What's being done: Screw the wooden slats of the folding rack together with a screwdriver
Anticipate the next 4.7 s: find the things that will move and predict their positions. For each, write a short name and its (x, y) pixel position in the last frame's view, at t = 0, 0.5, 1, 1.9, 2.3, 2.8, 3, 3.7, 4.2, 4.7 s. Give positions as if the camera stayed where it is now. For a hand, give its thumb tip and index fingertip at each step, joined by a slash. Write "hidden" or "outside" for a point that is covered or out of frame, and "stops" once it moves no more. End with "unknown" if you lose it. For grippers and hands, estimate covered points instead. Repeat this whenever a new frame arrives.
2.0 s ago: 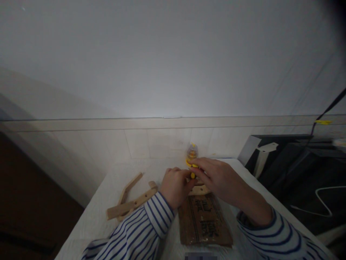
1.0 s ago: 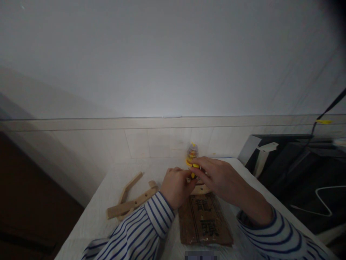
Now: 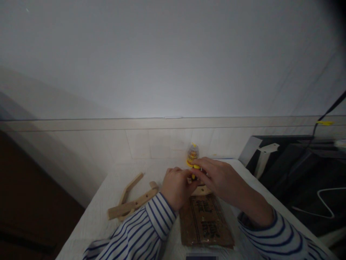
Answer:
right hand: (193, 172)/(192, 169) (192, 172)/(193, 170) (198, 169)/(189, 161) (196, 169)/(191, 164) (196, 169)/(191, 165) (196, 169)/(192, 166) stops

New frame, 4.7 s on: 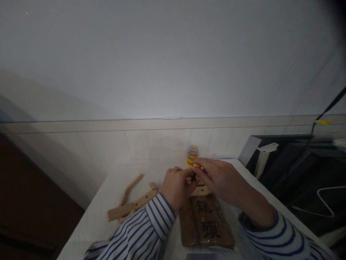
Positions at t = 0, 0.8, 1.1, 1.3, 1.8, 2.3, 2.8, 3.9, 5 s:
right hand: (195, 169)/(194, 166) (196, 170)/(188, 165) (195, 170)/(188, 164) (194, 170)/(188, 164) (193, 170)/(188, 165) (192, 170)/(188, 165) (192, 171)/(188, 165) (195, 170)/(187, 162) (192, 170)/(190, 165)

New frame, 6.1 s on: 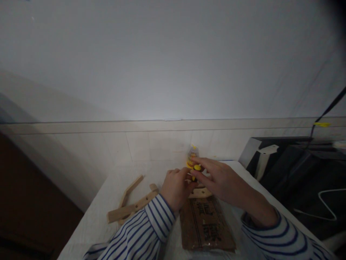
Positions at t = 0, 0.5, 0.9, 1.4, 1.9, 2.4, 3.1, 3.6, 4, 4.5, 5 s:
left hand: (197, 184)/(194, 177) (195, 183)/(193, 178) (195, 184)/(194, 179) (195, 183)/(196, 179) (196, 183)/(196, 178) (196, 182)/(193, 179) (195, 182)/(193, 180) (195, 182)/(194, 181) (195, 182)/(195, 181) (198, 184)/(196, 179) (198, 183)/(196, 185)
right hand: (194, 173)/(190, 161) (196, 172)/(190, 167) (195, 172)/(190, 168) (195, 172)/(193, 169) (193, 171)/(194, 170) (193, 171)/(193, 171) (196, 170)/(189, 168) (194, 171)/(190, 168) (194, 171)/(191, 167) (193, 170)/(192, 167) (195, 171)/(189, 162)

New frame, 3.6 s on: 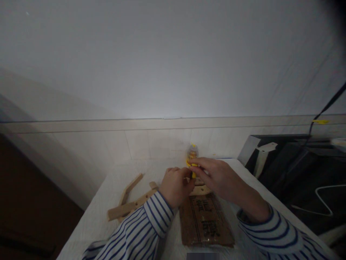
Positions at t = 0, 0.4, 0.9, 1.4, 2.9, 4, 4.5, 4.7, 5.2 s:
right hand: (192, 168)/(188, 165) (192, 169)/(189, 165) (192, 168)/(190, 164) (193, 169)/(188, 160) (192, 168)/(193, 167) (193, 167)/(190, 157) (196, 168)/(190, 162) stops

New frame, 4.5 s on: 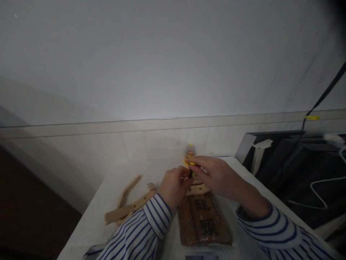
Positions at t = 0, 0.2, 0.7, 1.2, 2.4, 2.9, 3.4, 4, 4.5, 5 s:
right hand: (192, 168)/(186, 162) (192, 167)/(187, 162) (190, 168)/(187, 164) (197, 168)/(199, 160) (201, 177)/(204, 174) (194, 165)/(187, 158) (193, 167)/(185, 163) (189, 168)/(184, 164) (187, 168)/(184, 164) (186, 170)/(183, 164)

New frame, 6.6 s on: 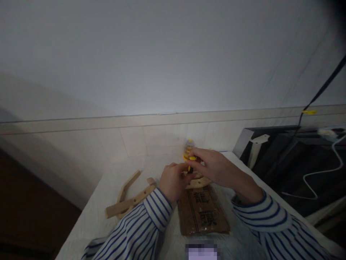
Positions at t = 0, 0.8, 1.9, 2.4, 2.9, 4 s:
right hand: (188, 162)/(192, 163) (191, 161)/(185, 158) (191, 162)/(185, 153) (192, 162)/(184, 159) (190, 163)/(187, 160) (191, 163)/(188, 161)

